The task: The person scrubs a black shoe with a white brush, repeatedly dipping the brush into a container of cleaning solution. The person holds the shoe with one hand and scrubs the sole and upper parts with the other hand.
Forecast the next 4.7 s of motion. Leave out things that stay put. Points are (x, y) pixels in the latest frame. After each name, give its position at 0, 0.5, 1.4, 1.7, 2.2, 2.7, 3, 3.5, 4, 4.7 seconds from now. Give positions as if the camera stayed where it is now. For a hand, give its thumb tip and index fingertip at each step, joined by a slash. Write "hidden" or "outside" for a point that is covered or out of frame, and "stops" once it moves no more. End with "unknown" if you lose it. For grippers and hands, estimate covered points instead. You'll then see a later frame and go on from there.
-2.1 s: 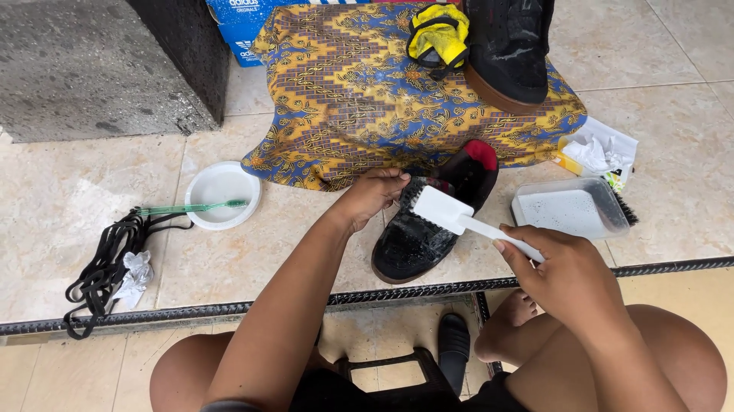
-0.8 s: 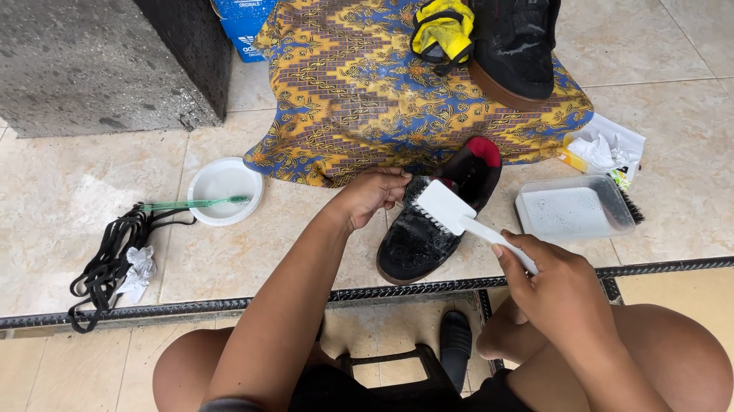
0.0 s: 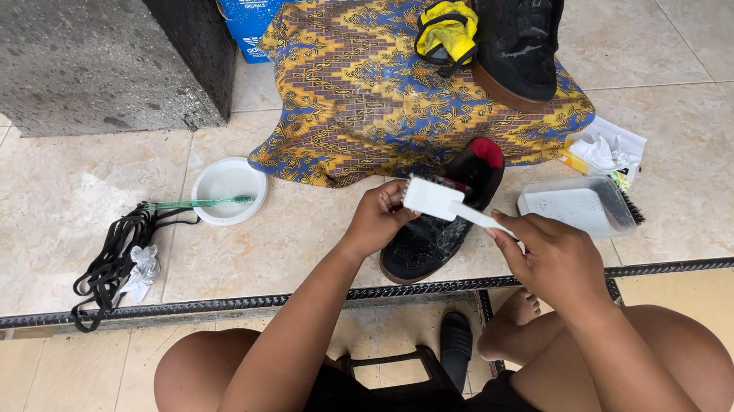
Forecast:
white scrub brush: (455, 208) (477, 194) (469, 205) (473, 210) (487, 210) (536, 217) (592, 215) (591, 220) (613, 219) (617, 218)
left hand: (419, 212)/(422, 191) (422, 207)/(420, 185) (423, 207)/(424, 187) (421, 207)/(422, 186) (420, 203)/(416, 179) (417, 203)/(414, 180) (465, 204)/(472, 180) (564, 247)/(543, 188) (564, 247)/(538, 186) (562, 249)/(536, 184)
right hand: (496, 232)/(497, 215) (517, 220)/(521, 203) (505, 234)/(509, 217) (514, 238)/(519, 223) (532, 236)/(537, 218) (585, 244)/(586, 229) (642, 241)/(645, 239) (628, 238)/(623, 232) (648, 239)/(643, 234) (648, 236)/(645, 236)

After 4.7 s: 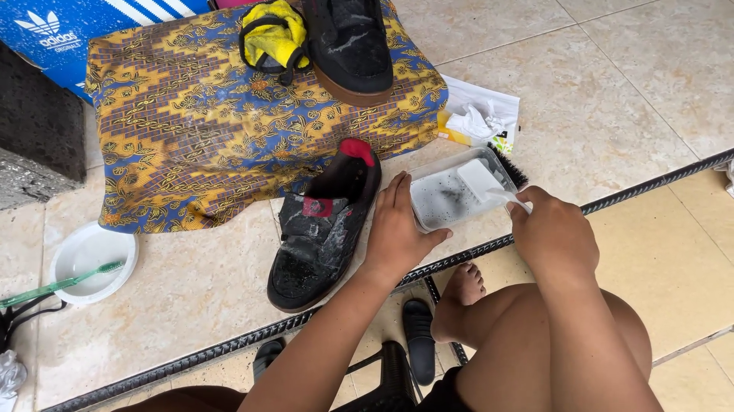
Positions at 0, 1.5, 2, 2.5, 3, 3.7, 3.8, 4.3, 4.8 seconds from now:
white scrub brush: (491, 191) (461, 201) (465, 201) (462, 202) (461, 202) (442, 207) (411, 214) (357, 224) (324, 232)
left hand: (448, 235)/(408, 176) (437, 243)/(398, 182) (289, 213)/(286, 185) (294, 219)/(288, 189) (295, 217)/(290, 189) (300, 209)/(296, 185) (298, 206)/(300, 188) (291, 200)/(296, 191) (287, 207)/(292, 190)
right hand: (518, 204)/(520, 203) (508, 216)/(498, 222) (506, 213)/(509, 222) (488, 215)/(497, 219) (488, 214)/(496, 214) (482, 226)/(489, 228) (452, 232)/(459, 226) (405, 244)/(401, 233) (363, 251)/(360, 241)

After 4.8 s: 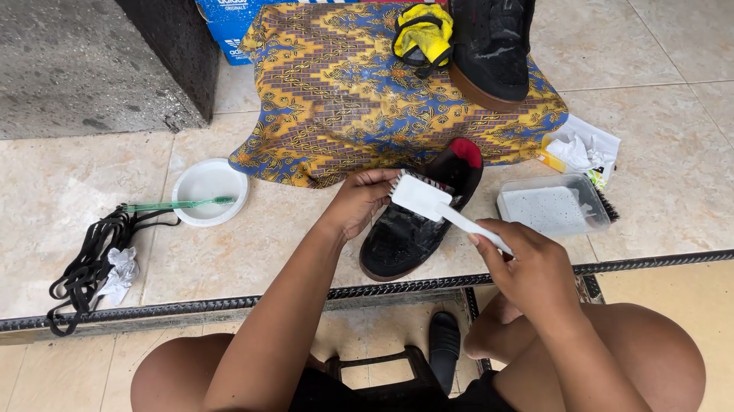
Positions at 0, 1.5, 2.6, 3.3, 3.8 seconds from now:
white scrub brush: (443, 211) (471, 228) (466, 229) (455, 226) (476, 210)
left hand: (399, 184)/(403, 171) (395, 201)/(402, 170) (397, 197)/(399, 204) (396, 193)/(397, 194) (394, 196)/(395, 192)
right hand: (477, 236)/(477, 226) (515, 256)/(514, 242) (510, 257)/(506, 241) (497, 251)/(495, 236) (518, 235)/(522, 221)

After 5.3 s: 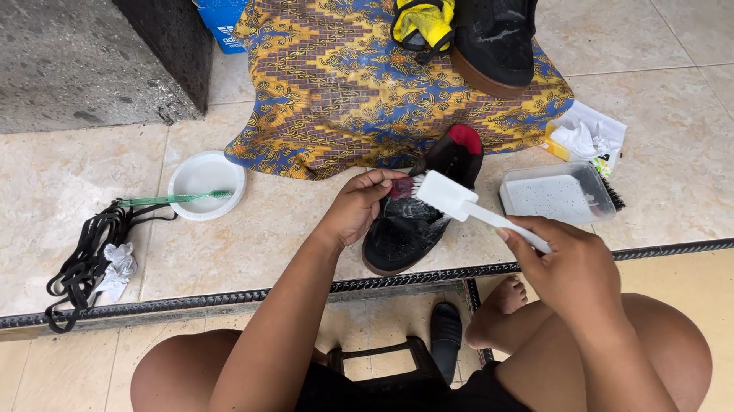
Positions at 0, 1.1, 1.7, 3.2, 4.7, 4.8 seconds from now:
white scrub brush: (468, 207) (454, 212) (471, 180) (464, 173) (460, 176) (442, 196)
left hand: (392, 183)/(405, 176) (394, 182)/(407, 178) (392, 180)/(406, 182) (400, 179)/(409, 190) stops
right hand: (508, 236)/(513, 223) (500, 234)/(497, 218) (524, 182)/(510, 167) (486, 167)/(496, 157) (482, 172)/(498, 158) (463, 191)/(472, 173)

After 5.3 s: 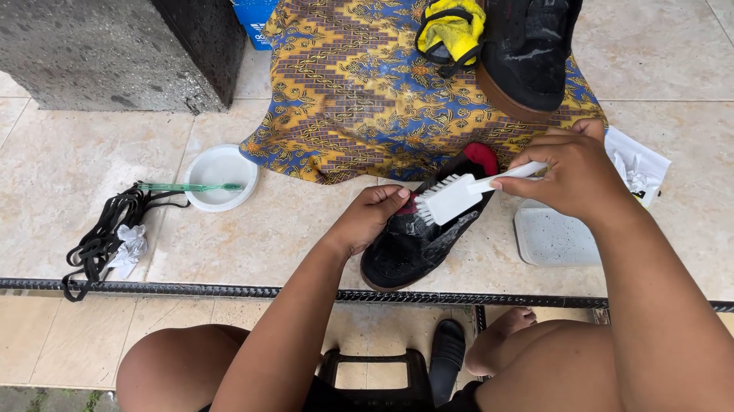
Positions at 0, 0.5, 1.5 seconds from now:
white scrub brush: (473, 189) (480, 185) (511, 193)
left hand: (407, 192)/(414, 203) (407, 191)/(419, 193) (386, 164)/(392, 179)
right hand: (496, 189)/(515, 173) (504, 183)/(525, 175) (537, 198)/(560, 189)

